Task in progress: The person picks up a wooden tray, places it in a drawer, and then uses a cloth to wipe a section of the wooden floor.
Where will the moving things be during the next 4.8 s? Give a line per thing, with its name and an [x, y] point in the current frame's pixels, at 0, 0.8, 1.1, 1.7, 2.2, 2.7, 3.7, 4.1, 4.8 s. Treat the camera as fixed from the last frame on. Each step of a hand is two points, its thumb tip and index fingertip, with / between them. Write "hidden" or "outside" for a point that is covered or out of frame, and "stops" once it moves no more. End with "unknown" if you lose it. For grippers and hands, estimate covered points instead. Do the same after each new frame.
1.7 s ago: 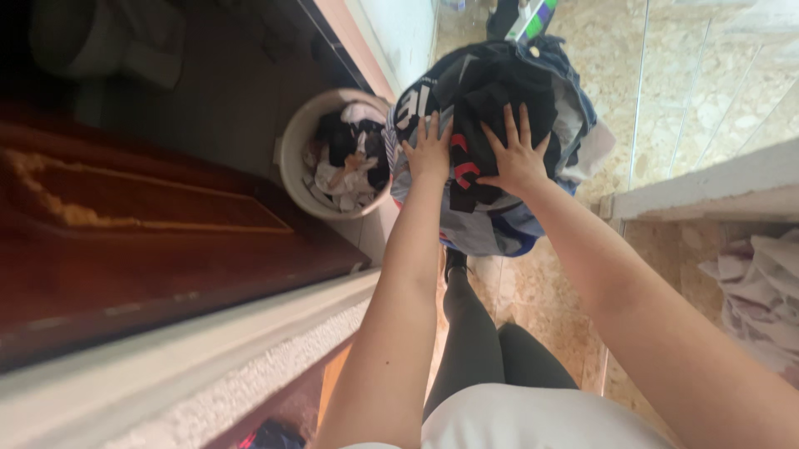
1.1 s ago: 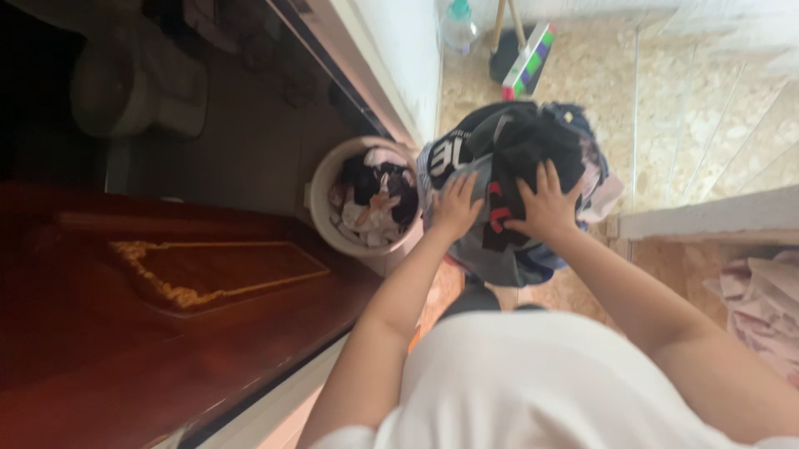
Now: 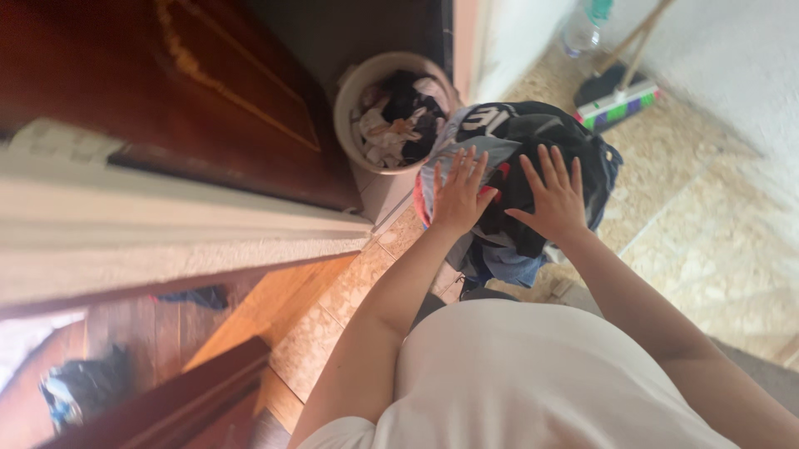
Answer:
navy garment with red stripes: [197, 297] [197, 297] [197, 297] [197, 297] [197, 297] [197, 297] [197, 297] [153, 296] outside
left hand: [494, 189]/[482, 151] [283, 350]/[241, 332] [184, 408]/[133, 411] [69, 360]/[18, 370] [47, 344]/[3, 357] [106, 320]/[81, 330] [171, 301]/[162, 306] [160, 303]/[142, 309] outside
right hand: [507, 212]/[524, 155] [300, 341]/[263, 314] [216, 386]/[166, 376] [85, 351]/[35, 347] [48, 312]/[9, 309] [106, 289]/[89, 287] [210, 284]/[204, 282] [165, 296]/[161, 291] outside

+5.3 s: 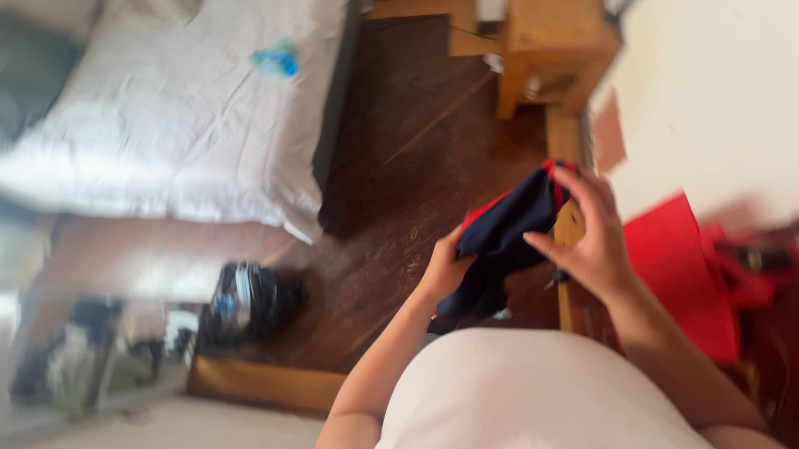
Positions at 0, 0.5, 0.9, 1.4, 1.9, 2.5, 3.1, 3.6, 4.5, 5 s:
navy garment with red stripes: [506, 237] [622, 286] outside outside hidden hidden hidden outside outside hidden
left hand: [475, 256]/[482, 222] [612, 292]/[657, 271] outside outside unknown
right hand: [527, 238]/[554, 181] [583, 324]/[704, 302] outside outside unknown

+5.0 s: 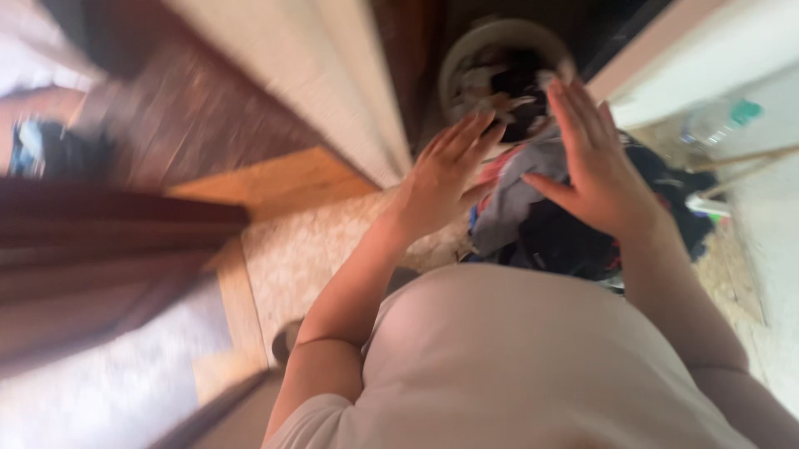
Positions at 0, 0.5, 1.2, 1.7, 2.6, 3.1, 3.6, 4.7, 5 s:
left hand: [491, 190]/[499, 129] [171, 270]/[100, 218] [42, 117]/outside outside outside outside outside outside outside
right hand: [524, 181]/[552, 92] [205, 252]/[132, 195] [50, 114]/outside outside outside outside outside outside outside

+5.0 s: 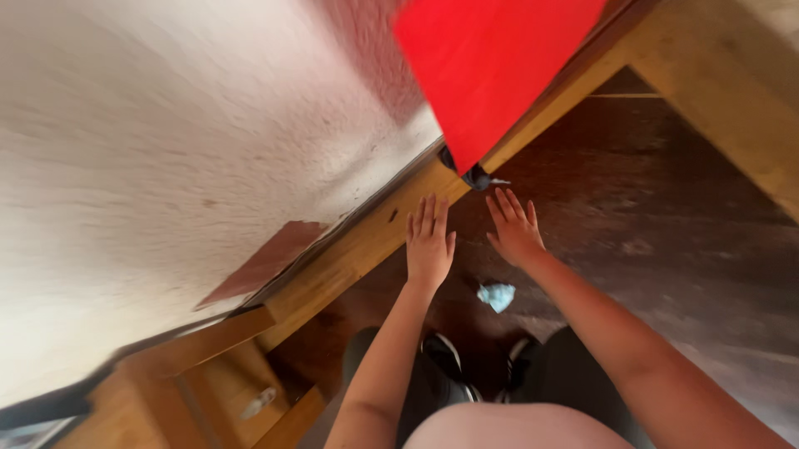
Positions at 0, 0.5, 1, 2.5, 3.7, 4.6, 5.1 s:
dark gray sock: [469, 172] [469, 172] [462, 201] [461, 228] hidden hidden hidden
crumpled light blue tissue: [497, 296] [497, 296] [497, 296] [497, 296] outside outside outside
left hand: [452, 229]/[442, 197] [439, 233]/[427, 207] [469, 232]/[453, 197] [451, 216]/[452, 207] unknown
right hand: [488, 233]/[491, 195] [479, 209]/[476, 186] [482, 233]/[470, 207] [509, 295]/[495, 273] outside unknown

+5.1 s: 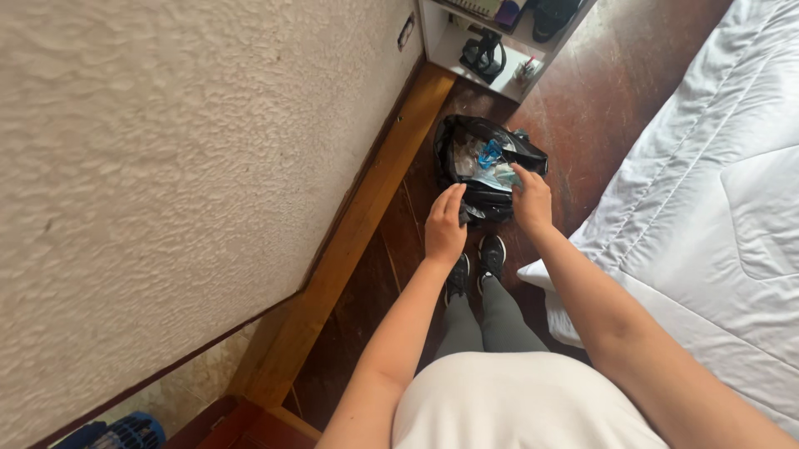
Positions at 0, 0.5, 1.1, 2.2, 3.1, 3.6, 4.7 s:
dark gray sock: [463, 216] [453, 184] [496, 160] outside outside outside outside
crumpled light blue tissue: [509, 177] [501, 145] [523, 142] hidden hidden hidden hidden
left hand: [459, 218]/[462, 186] [454, 187]/[454, 162] [494, 166]/[503, 139] outside outside outside outside
right hand: [514, 188]/[513, 165] [505, 163]/[517, 129] [531, 172]/[532, 130] outside outside outside outside

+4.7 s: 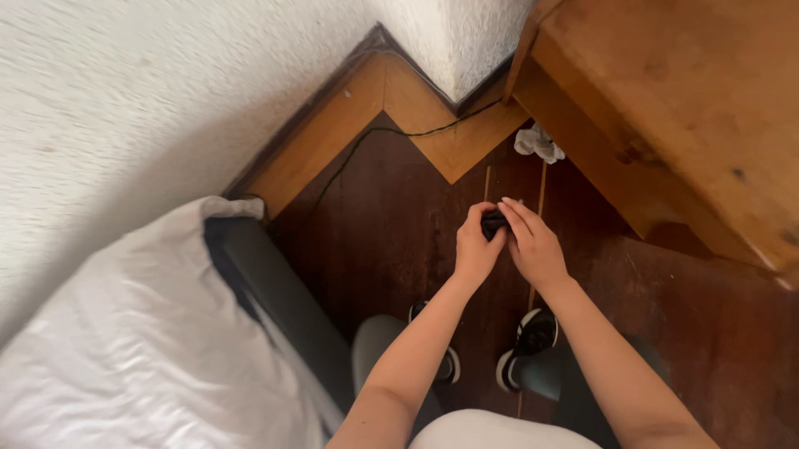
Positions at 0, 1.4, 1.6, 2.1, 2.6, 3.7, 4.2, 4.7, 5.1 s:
dark gray sock: [494, 223] [472, 184] [473, 190] [483, 192] [482, 191] [513, 164] outside hidden hidden
white sock: [538, 145] [489, 191] [489, 198] [498, 195] [497, 195] [524, 150] outside hidden hidden
white sock: hidden hidden hidden hidden [522, 162] [534, 140] outside hidden hidden
left hand: [503, 227]/[492, 208] [475, 198]/[473, 182] [481, 206]/[483, 189] [499, 218]/[497, 189] [499, 219]/[497, 189] [521, 187]/[511, 155] outside unknown
right hand: [511, 232]/[503, 206] [489, 225]/[482, 203] [511, 199]/[508, 182] [574, 153]/[592, 144] [513, 189]/[520, 170] [514, 191]/[525, 162] outside unknown

